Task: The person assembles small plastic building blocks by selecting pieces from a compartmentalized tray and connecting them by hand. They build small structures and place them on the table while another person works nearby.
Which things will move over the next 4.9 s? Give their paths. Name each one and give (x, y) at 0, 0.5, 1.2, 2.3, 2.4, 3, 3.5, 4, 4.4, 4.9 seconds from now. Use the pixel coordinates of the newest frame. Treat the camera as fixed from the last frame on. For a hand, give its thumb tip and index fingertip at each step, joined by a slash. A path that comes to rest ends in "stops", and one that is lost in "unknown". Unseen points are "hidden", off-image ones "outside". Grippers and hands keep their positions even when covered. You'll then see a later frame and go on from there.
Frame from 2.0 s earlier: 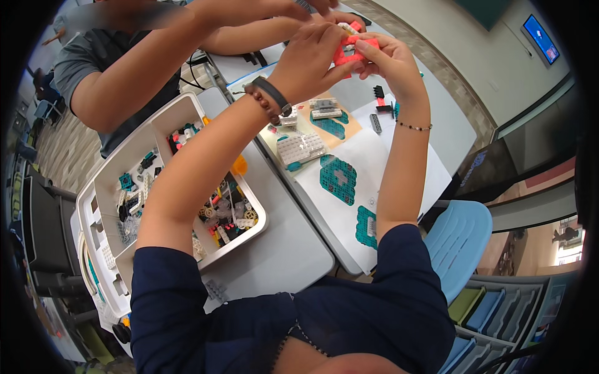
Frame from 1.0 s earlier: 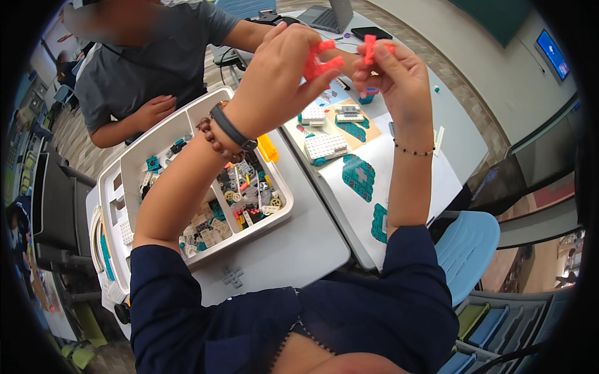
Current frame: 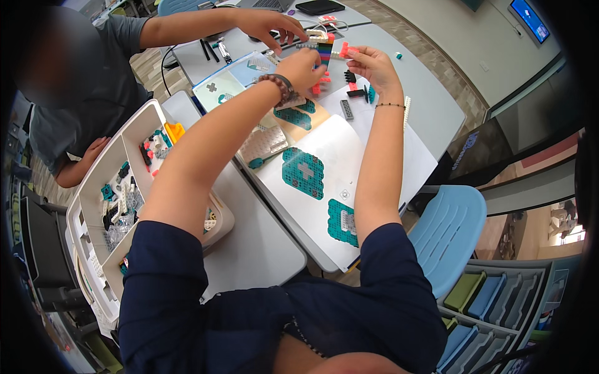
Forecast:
narrow coral plate: (344, 50) (324, 50) (230, 68) (119, 297) (129, 300) (134, 251) (168, 248) (168, 253) (167, 251) (167, 233)
small white and teal motor block: (287, 100) (287, 100) (287, 100) (291, 99) (280, 149) (156, 223) (167, 233) (165, 240) (167, 239) (176, 229)
left hand: (326, 67)/(317, 63) (326, 40)/(322, 50) (227, 54)/(230, 58) (116, 298)/(110, 281) (124, 301)/(118, 285) (129, 256)/(120, 243) (159, 256)/(149, 244) (165, 262)/(149, 256) (159, 259)/(151, 246) (155, 242)/(151, 233)
right hand: (351, 51)/(348, 50) (327, 51)/(327, 49) (333, 74)/(333, 72) (270, 101)/(270, 91) (268, 148)/(264, 139) (149, 220)/(139, 208) (161, 230)/(153, 217) (157, 236)/(150, 223) (157, 235)/(151, 223) (157, 217)/(149, 219)

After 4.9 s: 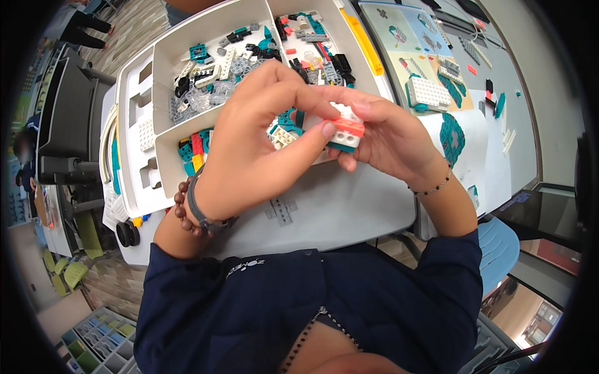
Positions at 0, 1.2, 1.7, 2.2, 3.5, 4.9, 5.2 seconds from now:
narrow coral plate: (348, 126) (370, 164) (355, 189) (348, 200) (149, 105) (308, 100) (310, 99)
small white and teal motor block: (343, 127) (365, 160) (349, 167) (349, 169) (152, 118) (273, 101) (271, 101)
left hand: (318, 130)/(323, 115) (324, 162)/(347, 155) (323, 192)/(340, 184) (335, 215)/(347, 166) (128, 121)/(163, 95) (314, 137)/(270, 79) (317, 137)/(257, 85)
right hand: (355, 99)/(303, 96) (386, 159)/(317, 115) (377, 199)/(311, 118) (368, 203)/(322, 115) (323, 61)/(322, 54) (349, 127)/(356, 113) (349, 134)/(350, 122)

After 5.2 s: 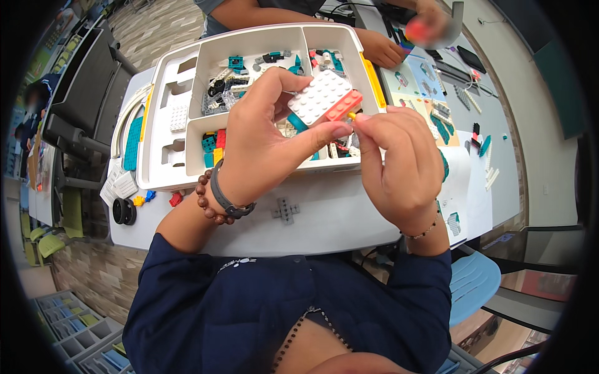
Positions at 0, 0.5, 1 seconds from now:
narrow coral plate: (343, 106) (322, 107) hidden
small white and teal motor block: (322, 100) (303, 103) (174, 74)
small yellow pin: (353, 116) (329, 118) (177, 63)
left hand: (343, 132)/(309, 90) (314, 128)/(296, 93) (151, 63)/(175, 51)
right hand: (365, 132)/(369, 120) (325, 125)/(343, 94) (425, 66)/(383, 51)

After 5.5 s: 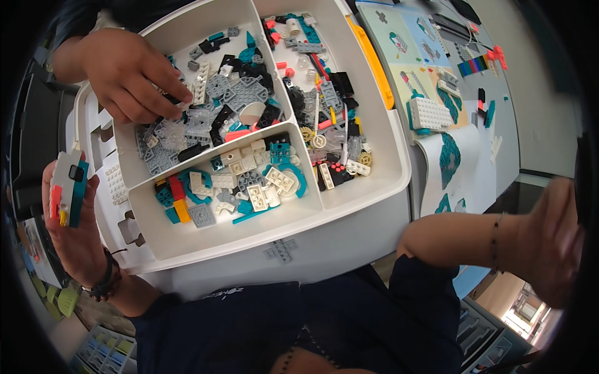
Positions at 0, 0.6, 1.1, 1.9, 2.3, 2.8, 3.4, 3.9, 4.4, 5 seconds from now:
narrow coral plate: (55, 201) (52, 206) (51, 214) (59, 215) (61, 217) (69, 213) (50, 197) (28, 197) (36, 176) (45, 180)
small white and teal motor block: (69, 189) (67, 191) (65, 197) (72, 198) (72, 200) (80, 196) (60, 186) (42, 187) (57, 172) (43, 189)
small yellow pin: (64, 218) (61, 223) (60, 230) (68, 231) (69, 231) (78, 228) (58, 213) (38, 218) (47, 179) (54, 190)
left hand: (47, 224)/(58, 164) (47, 224)/(58, 164) (47, 227)/(56, 170) (52, 230)/(59, 171) (53, 232)/(60, 173) (59, 234)/(69, 167) (37, 225)/(49, 162) unknown

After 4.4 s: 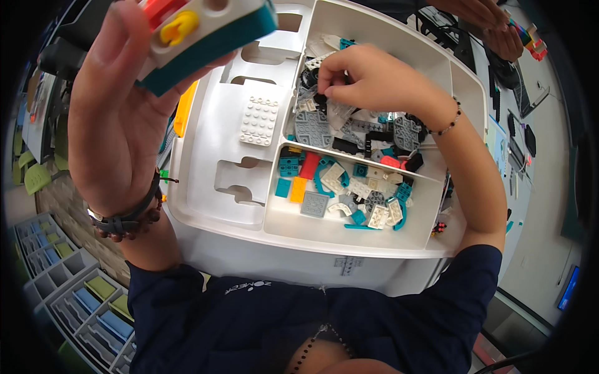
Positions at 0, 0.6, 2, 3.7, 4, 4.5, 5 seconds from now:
narrow coral plate: (164, 7) (280, 28) (503, 213) (500, 242) (506, 258) (506, 248) (528, 176)
small white and teal motor block: (206, 36) (239, 30) (500, 215) (510, 229) (509, 248) (504, 243) (526, 172)
small yellow pin: (179, 28) (281, 61) (496, 222) hidden (500, 264) (500, 254) (525, 178)
small white brick piece: hidden hidden (517, 224) hidden (512, 254) (512, 243) (532, 174)
left hand: (71, 60)/(154, 4) (240, 51)/outside (513, 220)/(508, 187) (495, 244)/(519, 200) (509, 268)/(516, 220) (513, 257)/(508, 217) (529, 238)/(525, 169)
right hand: (335, 97)/(329, 96) (319, 101)/(323, 96) (515, 236)/(520, 213) (493, 249)/(509, 254) (491, 258)/(526, 259) (491, 249)/(524, 249) (517, 178)/(532, 173)

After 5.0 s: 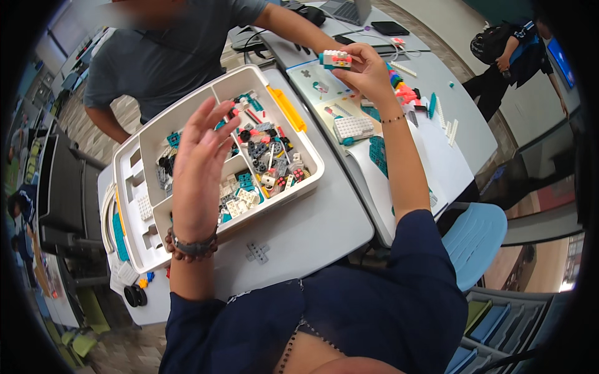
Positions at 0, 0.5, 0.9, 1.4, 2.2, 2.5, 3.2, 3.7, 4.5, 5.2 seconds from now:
narrow coral plate: (342, 59) (379, 62) (381, 60) (368, 68) (362, 78) (347, 86) (361, 69) (365, 66) hidden hidden
small white and teal motor block: (336, 60) (376, 62) (377, 59) (362, 67) (358, 75) (345, 83) (357, 68) (361, 66) (409, 108) (477, 130)
large white and teal hub block: (353, 128) (353, 128) (353, 128) (353, 128) (353, 128) (353, 128) (353, 128) (353, 128) (355, 126) (438, 136)
left hand: (204, 132)/(214, 102) (182, 143)/(191, 103) (185, 144)/(194, 105) unknown
right hand: (335, 73)/(342, 54) (372, 70)/(382, 59) (374, 67)/(383, 56) (362, 76)/(369, 64) (356, 87)/(360, 56) (349, 92)/(344, 66) (353, 78)/(368, 57) (355, 75)/(366, 61) (414, 107)/(412, 102) (484, 134)/(480, 132)

